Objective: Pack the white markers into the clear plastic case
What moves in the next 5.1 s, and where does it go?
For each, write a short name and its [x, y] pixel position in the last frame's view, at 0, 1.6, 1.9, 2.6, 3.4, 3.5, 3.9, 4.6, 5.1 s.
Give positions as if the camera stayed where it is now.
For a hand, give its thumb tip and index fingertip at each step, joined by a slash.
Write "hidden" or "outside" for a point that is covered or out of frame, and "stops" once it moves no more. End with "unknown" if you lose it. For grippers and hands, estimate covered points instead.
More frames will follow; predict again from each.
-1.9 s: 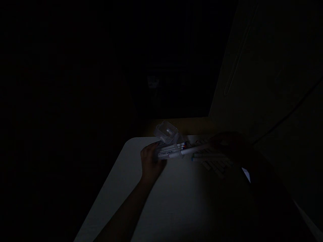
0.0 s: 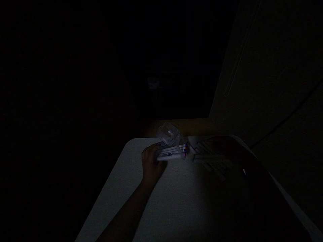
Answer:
white marker: [210, 157] hidden hidden [202, 138] [192, 144] [189, 145] [187, 146] [181, 148] [179, 149]

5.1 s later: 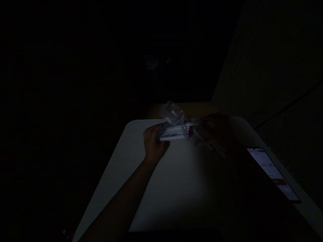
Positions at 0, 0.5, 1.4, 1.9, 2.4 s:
right hand: [201, 122]/[200, 121] [200, 123]/[199, 122] [197, 124]/[196, 123] [194, 125]/[194, 126] [194, 125]/[193, 126]

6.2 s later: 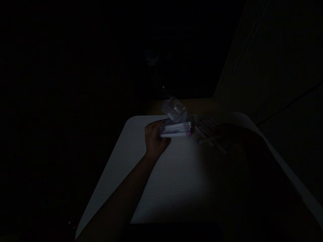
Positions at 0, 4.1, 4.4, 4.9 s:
white marker with teal end: [212, 139] hidden [193, 123] [191, 123]

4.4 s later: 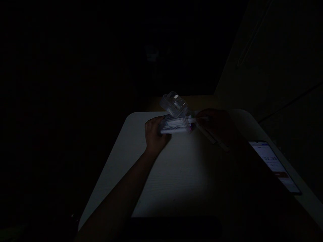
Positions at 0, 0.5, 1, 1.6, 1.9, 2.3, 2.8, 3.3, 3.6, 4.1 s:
white marker with teal end: [191, 120] [189, 120] [186, 119] [182, 120] stops

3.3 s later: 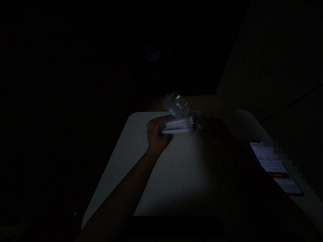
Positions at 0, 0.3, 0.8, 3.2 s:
right hand: [200, 127]/[202, 122] [201, 124]/[204, 122] [202, 126]/[203, 123] [201, 119]/[203, 122]

